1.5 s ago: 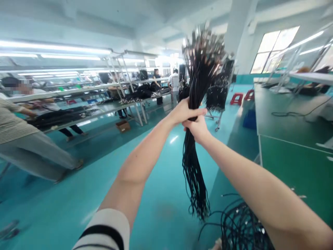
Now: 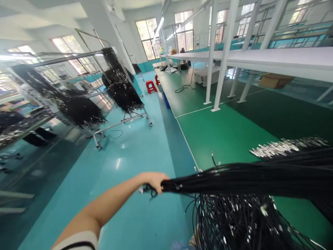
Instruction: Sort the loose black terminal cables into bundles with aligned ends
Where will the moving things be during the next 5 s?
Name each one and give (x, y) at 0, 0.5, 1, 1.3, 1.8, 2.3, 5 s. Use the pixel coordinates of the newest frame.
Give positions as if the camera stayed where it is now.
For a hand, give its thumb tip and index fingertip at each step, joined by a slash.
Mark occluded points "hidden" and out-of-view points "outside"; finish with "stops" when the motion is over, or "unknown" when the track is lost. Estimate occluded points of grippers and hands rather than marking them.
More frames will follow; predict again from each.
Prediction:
small bundle of black terminal cables: (239, 181) (204, 110) (212, 109) (211, 114) (218, 115) (223, 122) (223, 122)
large pile of loose black terminal cables: (239, 222) (239, 222) (239, 222) (239, 222) (239, 222) outside outside
left hand: (160, 195)/(165, 189) (170, 95)/(168, 94) unknown

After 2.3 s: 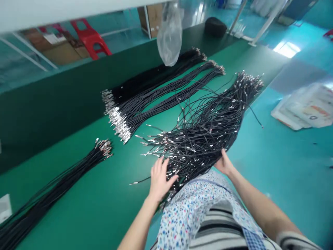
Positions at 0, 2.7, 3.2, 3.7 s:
large pile of loose black terminal cables: (203, 139) (206, 135) (212, 129) (204, 135)
left hand: (174, 174)/(167, 158) (185, 147)/(169, 163) (186, 158)/(181, 166) (178, 148)/(162, 162)
right hand: (222, 149)/(215, 151) (176, 150)/(171, 147) (191, 150)/(180, 153) (170, 151)/(163, 142)

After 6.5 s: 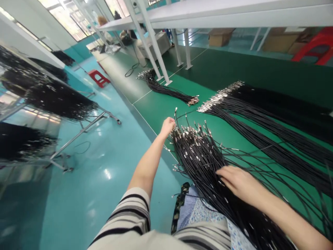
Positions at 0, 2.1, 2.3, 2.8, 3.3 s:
large pile of loose black terminal cables: (221, 184) outside outside outside outside
left hand: (175, 125)/(175, 125) (225, 196)/(226, 189) outside outside outside
right hand: (225, 179)/(218, 177) outside outside unknown

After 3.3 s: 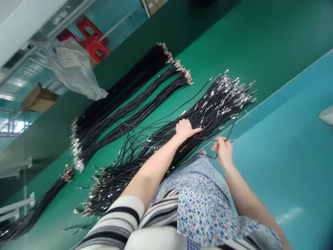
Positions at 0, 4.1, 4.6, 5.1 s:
large pile of loose black terminal cables: (161, 144) (134, 169) (137, 173) (114, 179)
left hand: (203, 129)/(190, 121) (87, 233)/(97, 227) unknown
right hand: (217, 136)/(216, 140) (125, 159)/(124, 154) (107, 192)/(106, 186) (72, 176)/(59, 172)

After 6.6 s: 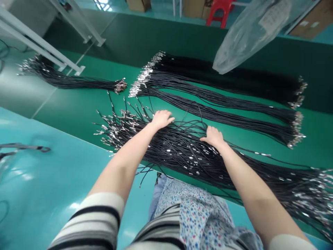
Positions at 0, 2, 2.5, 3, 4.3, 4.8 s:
large pile of loose black terminal cables: (200, 154) (246, 205) (246, 205) (204, 166) (193, 158) (203, 158)

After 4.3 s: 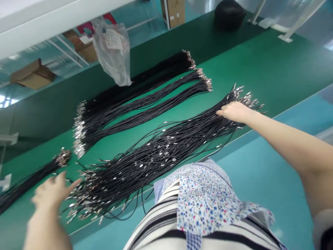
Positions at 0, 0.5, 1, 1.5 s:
large pile of loose black terminal cables: (161, 151) (165, 144) (180, 136) (197, 126)
left hand: (102, 174)/(101, 163) (202, 135)/(204, 123) (200, 121)/(200, 115) (224, 110)/(222, 106)
right hand: (225, 113)/(223, 114) (236, 112)/(232, 102) (233, 134)/(236, 133) (236, 129)/(234, 131)

